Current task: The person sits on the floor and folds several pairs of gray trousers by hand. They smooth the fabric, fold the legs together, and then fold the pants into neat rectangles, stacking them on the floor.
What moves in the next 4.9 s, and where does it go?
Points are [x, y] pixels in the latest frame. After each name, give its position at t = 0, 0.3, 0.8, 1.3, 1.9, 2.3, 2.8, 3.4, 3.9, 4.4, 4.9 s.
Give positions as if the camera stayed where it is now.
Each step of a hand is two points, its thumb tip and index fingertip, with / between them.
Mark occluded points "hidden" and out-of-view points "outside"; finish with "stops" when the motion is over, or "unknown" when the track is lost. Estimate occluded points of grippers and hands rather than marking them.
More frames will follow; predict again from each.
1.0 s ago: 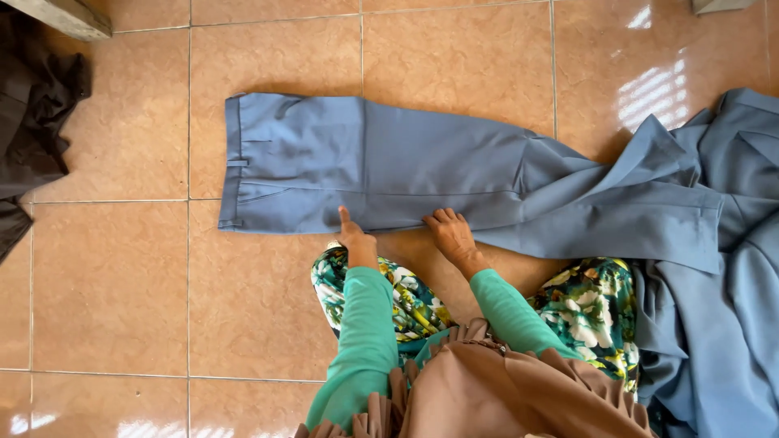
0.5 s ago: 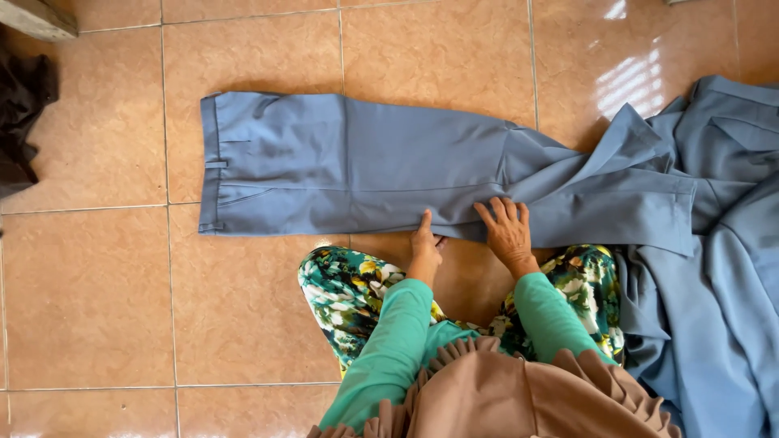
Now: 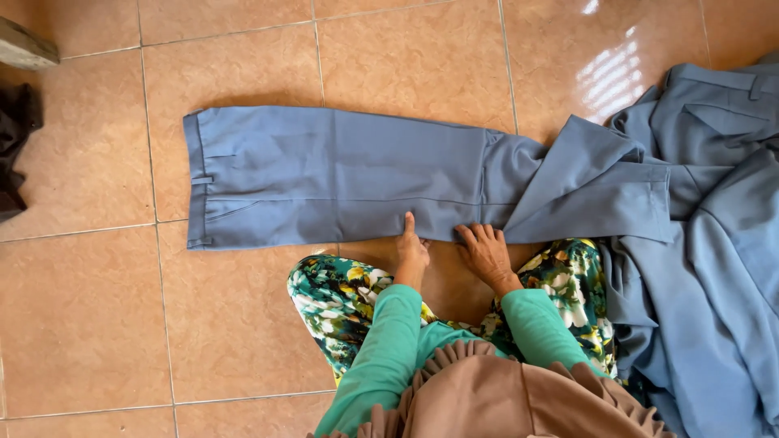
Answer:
blue-gray trousers: [420, 180] [377, 178] [347, 184] [335, 170] [341, 184] [340, 181] [338, 182] [348, 181] [471, 184] [380, 172] [350, 181]
left hand: [411, 203]/[409, 220] [328, 192]/[331, 212] [373, 197]/[375, 221] [345, 178]/[346, 186] [349, 206]/[342, 226] [349, 209]/[343, 223] [348, 204]/[345, 222] [377, 215]/[378, 227] [505, 220]/[498, 247] [405, 193]/[412, 191] [364, 204]/[351, 199]
right hand: [460, 246]/[460, 227] [450, 225]/[445, 219] [423, 220]/[417, 221] [476, 192]/[473, 190] [505, 223]/[495, 216] [482, 185]/[496, 187] [490, 199]/[501, 207] [510, 190]/[522, 178] [715, 166]/[718, 134] [501, 147]/[515, 114] [496, 200]/[507, 183]

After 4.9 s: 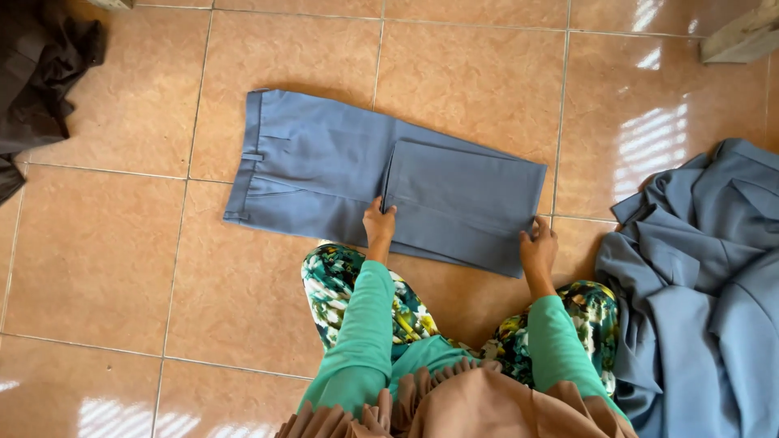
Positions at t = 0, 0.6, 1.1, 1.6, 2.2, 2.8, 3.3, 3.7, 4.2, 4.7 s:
blue-gray trousers: [383, 180] [447, 188] [474, 185] [458, 188] [465, 196] [461, 200] [461, 200] [468, 211] [471, 220] [456, 218]
left hand: [392, 206]/[380, 197] [446, 230]/[443, 205] [429, 198]/[440, 197] [384, 207]/[378, 202] [457, 222]/[456, 199] [461, 177]/[462, 154] [413, 177]/[401, 154] [408, 225]/[377, 210] [432, 242]/[413, 240] [465, 204]/[432, 168]
right hand: [523, 231]/[537, 217] [579, 217]/[591, 200] [474, 204]/[487, 179] [487, 241]/[492, 221] [471, 216]/[474, 199] [462, 178]/[470, 155] [515, 175]/[532, 157] [495, 239]/[501, 218] [511, 288]/[506, 243] [473, 266]/[489, 255]

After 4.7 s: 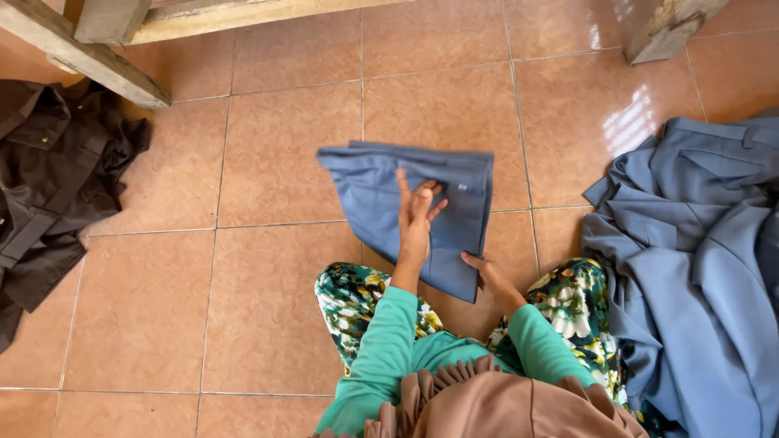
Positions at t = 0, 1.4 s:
blue-gray trousers: [432, 213] [401, 216]
left hand: [429, 191]/[401, 171] [361, 244]/[350, 242]
right hand: [452, 249]/[471, 244] [455, 171]/[466, 167]

